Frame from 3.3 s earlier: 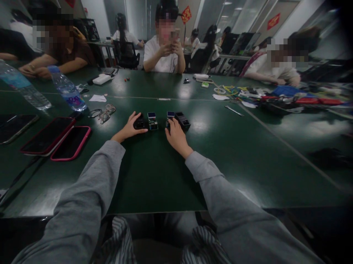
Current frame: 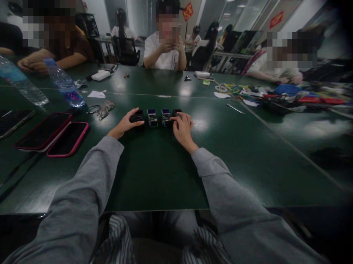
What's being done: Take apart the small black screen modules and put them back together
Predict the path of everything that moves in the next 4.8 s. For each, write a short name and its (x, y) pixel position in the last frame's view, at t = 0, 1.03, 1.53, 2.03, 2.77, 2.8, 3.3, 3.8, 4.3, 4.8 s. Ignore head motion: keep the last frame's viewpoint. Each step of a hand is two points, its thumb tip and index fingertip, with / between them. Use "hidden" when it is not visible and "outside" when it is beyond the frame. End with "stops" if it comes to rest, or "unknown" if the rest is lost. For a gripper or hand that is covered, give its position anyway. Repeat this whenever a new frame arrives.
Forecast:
black module case: (177, 117) (178, 116) (178, 118) (182, 117) (181, 117) (182, 117) (247, 155) (294, 164) stops
left hand: (142, 122)/(139, 108) (155, 126)/(158, 120) (131, 109)/(134, 109) (128, 109)/(130, 110) (127, 109)/(130, 111) (127, 109)/(130, 111) (128, 109)/(130, 111) (127, 110)/(128, 110) (125, 114)/(121, 107) (126, 113)/(122, 107)
right hand: (176, 122)/(171, 120) (177, 121)/(174, 117) (178, 122)/(176, 115) (180, 118)/(186, 114) (180, 119)/(187, 115) (180, 119)/(187, 115) (238, 157)/(245, 144) unknown

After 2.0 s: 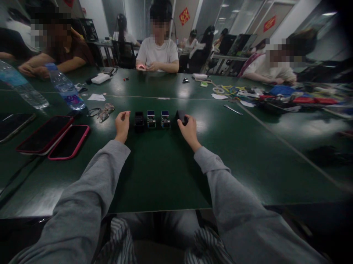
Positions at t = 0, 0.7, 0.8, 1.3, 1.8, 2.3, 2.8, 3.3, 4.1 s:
black module case: (181, 119) (181, 119) (181, 119) (245, 154) (290, 162) stops
green circuit board with screen: (165, 120) (165, 120) (165, 120) (165, 120) (165, 120) (165, 119) (170, 121) (170, 122) (171, 124)
left hand: (128, 112)/(130, 112) (128, 112)/(130, 113) (128, 112)/(130, 113) (128, 111)/(131, 113) (127, 112)/(129, 112) (125, 116)/(121, 110) stops
right hand: (180, 119)/(185, 116) (179, 120)/(186, 116) (179, 121)/(186, 117) (236, 156)/(242, 144) unknown

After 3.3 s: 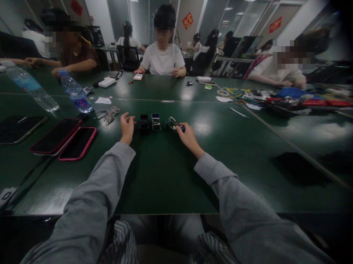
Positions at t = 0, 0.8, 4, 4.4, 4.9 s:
green circuit board with screen: (174, 125) (176, 127) (304, 165) stops
left hand: (131, 118)/(129, 113) (132, 118)/(129, 113) (133, 118)/(133, 114) (142, 120)/(141, 115) (143, 121)/(142, 116)
right hand: (177, 127)/(178, 126) (184, 123)/(181, 124) (280, 154)/(302, 142) (164, 142)/(165, 127) (155, 134)/(156, 127)

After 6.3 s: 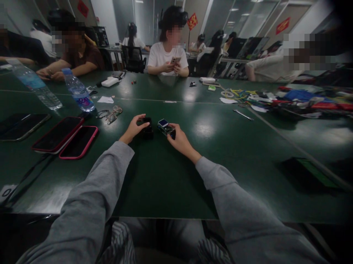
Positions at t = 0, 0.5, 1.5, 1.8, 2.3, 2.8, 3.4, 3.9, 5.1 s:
black module case: (147, 128) (149, 131) (149, 141) stops
left hand: (149, 124)/(145, 115) (147, 123)/(147, 118) (149, 121)/(150, 124) (148, 120)/(149, 126) stops
right hand: (168, 135)/(169, 125) (171, 132)/(173, 125) (171, 129)/(174, 119) (167, 133)/(171, 120) (168, 136)/(169, 126) (166, 136)/(168, 128) (164, 136)/(166, 128) stops

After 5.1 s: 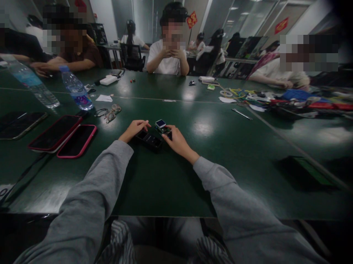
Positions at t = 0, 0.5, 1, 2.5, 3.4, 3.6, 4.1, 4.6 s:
black module case: (306, 174) (306, 174) (306, 174) (248, 144) (166, 123) stops
green circuit board with screen: (163, 128) (169, 134) stops
green circuit board with screen: (312, 171) (312, 171) (312, 171) (250, 139) (166, 120) stops
right hand: (163, 135)/(165, 127) (169, 142)/(171, 134) (171, 140)/(174, 131) (243, 143)/(248, 132) (180, 128)/(177, 121) (179, 130)/(178, 121) (154, 152)/(149, 139) (153, 152)/(152, 137)

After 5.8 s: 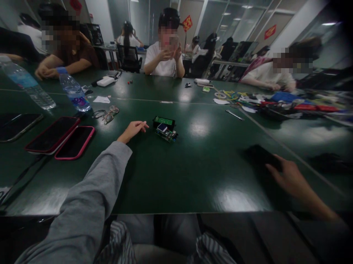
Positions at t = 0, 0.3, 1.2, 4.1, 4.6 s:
black module case: (264, 158) (279, 158) (279, 158) (254, 152) (153, 135)
green circuit board with screen: (167, 133) (167, 133) (164, 139) (255, 147) (153, 132)
right hand: (255, 168)/(255, 151) (281, 158)/(288, 141) (167, 139)/(165, 135) (251, 148)/(256, 145) (154, 137)/(155, 127)

